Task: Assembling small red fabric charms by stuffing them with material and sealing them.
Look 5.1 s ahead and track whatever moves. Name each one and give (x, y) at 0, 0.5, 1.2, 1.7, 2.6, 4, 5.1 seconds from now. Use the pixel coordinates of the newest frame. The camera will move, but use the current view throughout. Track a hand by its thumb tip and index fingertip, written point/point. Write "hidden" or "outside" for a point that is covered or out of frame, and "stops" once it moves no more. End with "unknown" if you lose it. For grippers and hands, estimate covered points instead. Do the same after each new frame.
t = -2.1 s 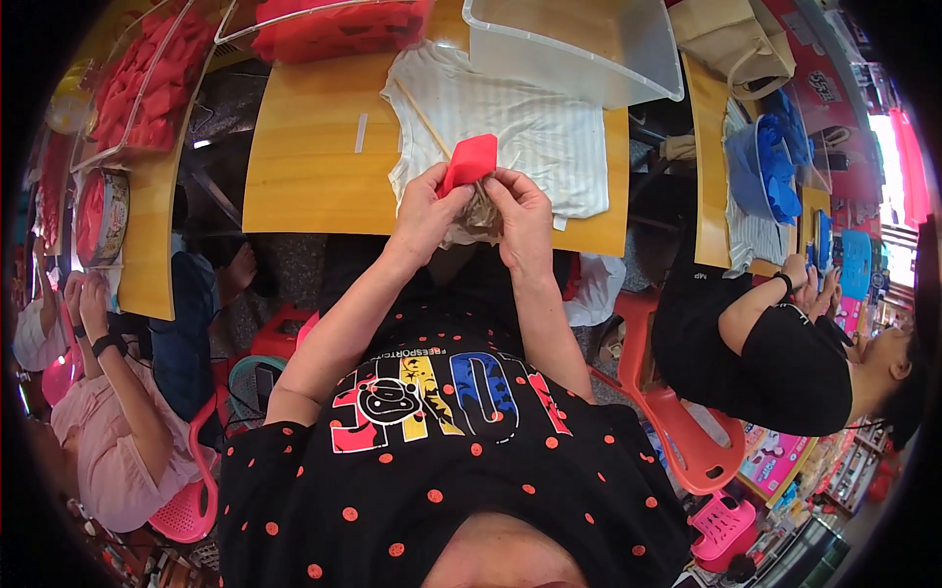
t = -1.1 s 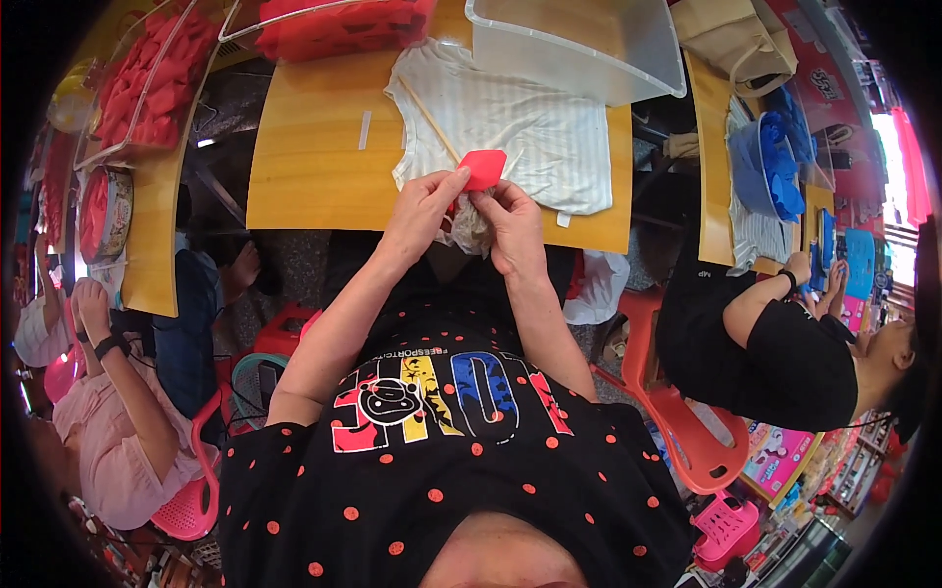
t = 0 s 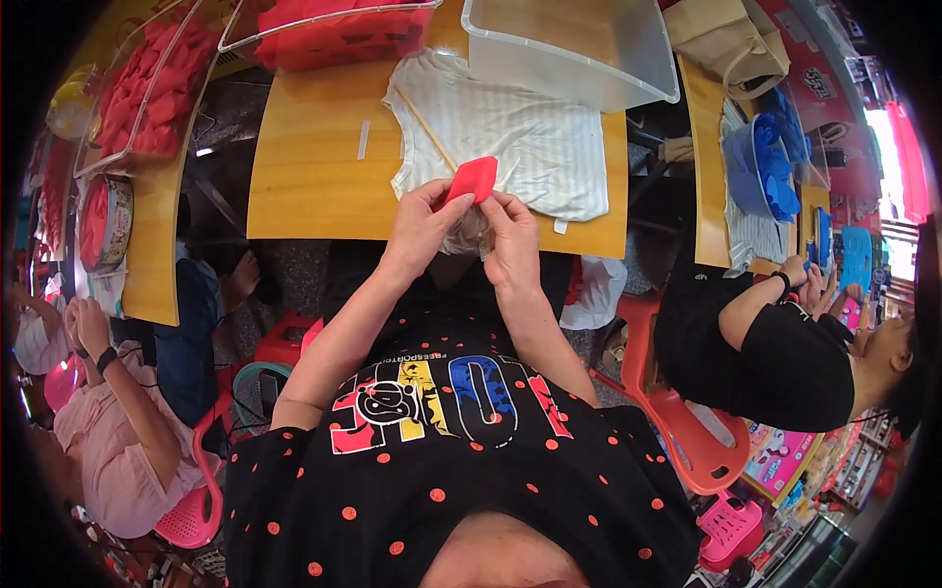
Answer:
small red fabric pouch: (473, 182) (468, 180) (463, 207) (462, 202) (456, 218) (481, 199) (471, 208)
beige stuffing bundle: (469, 231) (468, 228) (466, 237) (484, 222) (488, 227) (507, 210) (497, 205)
left hand: (470, 196)/(470, 187) (467, 200)/(466, 192) (456, 198)/(465, 196) (465, 217)/(469, 203) (455, 185)/(467, 183) (474, 212)/(465, 193) (470, 185)/(479, 185)
right hand: (485, 197)/(486, 192) (483, 202)/(494, 180) (474, 248)/(475, 205) (496, 211)/(501, 196) (480, 234)/(473, 212) (494, 209)/(498, 199) (498, 211)/(498, 201)

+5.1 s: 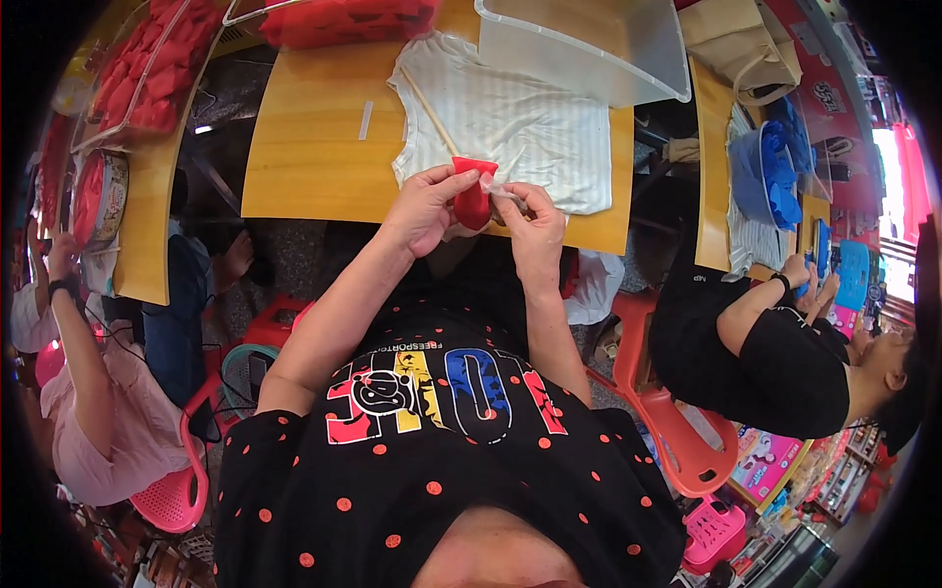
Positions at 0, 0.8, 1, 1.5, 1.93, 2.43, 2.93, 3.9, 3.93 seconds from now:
small red fabric pouch: (473, 194) (489, 189) (480, 198) (470, 199) (471, 173) (470, 179) (467, 184) (489, 182) (491, 184)
beige stuffing bundle: (499, 193) (509, 203) (506, 200) (492, 204) (496, 191) (498, 184) (490, 189) (518, 191) (520, 191)
left hand: (472, 171)/(481, 172) (486, 200)/(489, 179) (492, 211)/(493, 189) (473, 176)/(486, 184) (474, 173)/(484, 169) (479, 171)/(490, 177) (464, 162)/(486, 167) (490, 204)/(487, 196) (493, 207)/(491, 199)
right hand: (500, 199)/(500, 189) (501, 205)/(498, 190) (499, 200)/(502, 190) (480, 205)/(477, 197) (509, 189)/(509, 173) (501, 185)/(510, 170) (487, 204)/(494, 176) (502, 192)/(519, 181) (504, 192)/(521, 181)

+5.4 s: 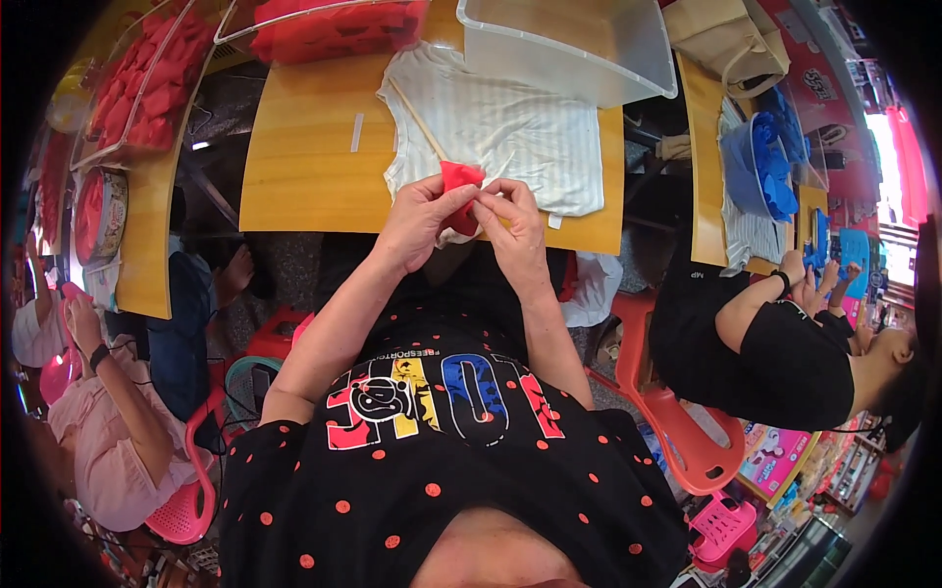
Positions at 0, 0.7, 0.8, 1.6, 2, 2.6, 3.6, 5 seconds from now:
small red fabric pouch: (462, 193) (419, 141) (385, 127) (349, 171) (351, 182) (357, 195) (365, 179) (322, 194)
beige stuffing bundle: hidden (449, 136) (414, 121) (360, 168) (355, 173) (367, 186) hidden (322, 186)
left hand: (469, 184)/(478, 180) (360, 174)/(389, 160) (325, 193)/(356, 178) (312, 206)/(318, 188) (334, 183)/(343, 169) (340, 185)/(345, 179) (352, 176)/(358, 156) (328, 230)/(304, 200)
right hand: (482, 205)/(480, 196) (436, 164)/(470, 101) (398, 151)/(429, 88) (371, 171)/(353, 150) (368, 191)/(356, 165) (386, 204)/(367, 190) (371, 208)/(370, 171) (331, 195)/(332, 175)

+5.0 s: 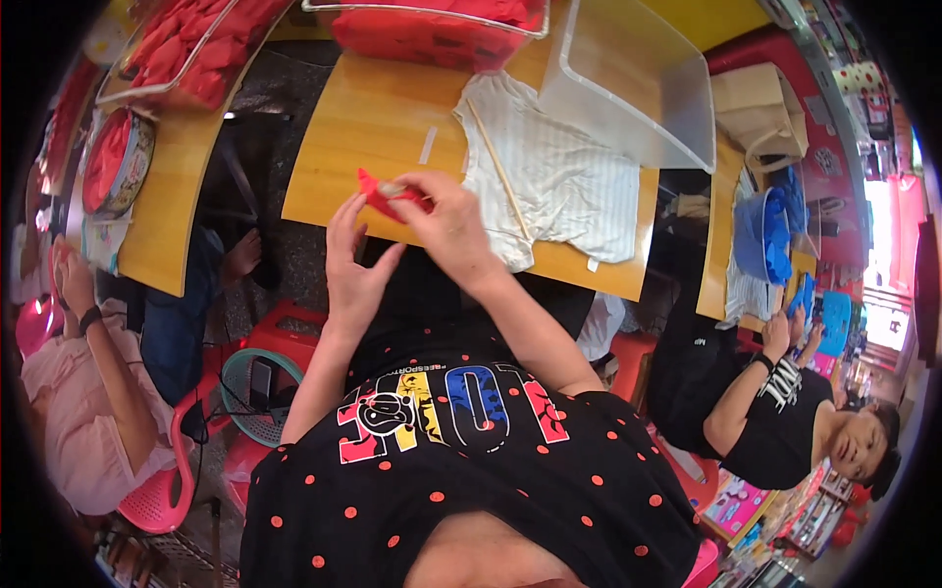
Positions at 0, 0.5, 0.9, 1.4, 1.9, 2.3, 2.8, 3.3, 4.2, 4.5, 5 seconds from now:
small red fabric pouch: (390, 198) (380, 230) (421, 243) (384, 170) (389, 191) (390, 203) (426, 202) (427, 223) (436, 228) (460, 197) (420, 197)
beige stuffing bundle: (391, 190) (406, 215) (417, 235) (400, 208) (384, 181) (384, 193) (430, 192) hidden hidden hidden hidden
left hand: (385, 235)/(365, 200) (388, 230)/(380, 207) (416, 251)/(409, 225) (291, 220)/(298, 199) (325, 208)/(328, 190) (343, 203)/(369, 182) (390, 193)/(394, 177) (410, 214)/(416, 201) (413, 214)/(422, 206) (336, 199)/(358, 195) (367, 232)/(366, 217)
right hand: (401, 201)/(404, 181) (507, 229)/(531, 194) (443, 265)/(449, 238) (396, 189)/(407, 177) (385, 215)/(404, 205) (410, 224)/(421, 212) (458, 228)/(467, 190) (432, 244)/(436, 214) (445, 234)/(452, 217) (474, 194)/(471, 187) (434, 190)/(438, 184)

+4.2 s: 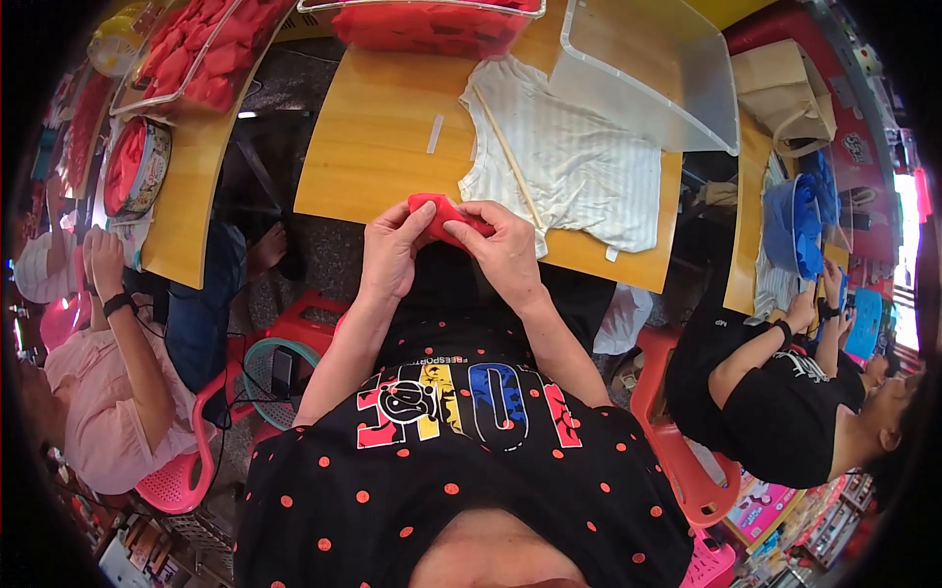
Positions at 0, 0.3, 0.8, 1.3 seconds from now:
small red fabric pouch: (446, 219) (465, 187) (429, 188) (403, 204)
left hand: (423, 205)/(433, 197) (347, 192)/(369, 188) (378, 224)/(377, 209) (408, 214)/(406, 186)
right hand: (454, 225)/(462, 208) (479, 184)/(477, 177) (443, 181)/(447, 175) (431, 220)/(440, 191)

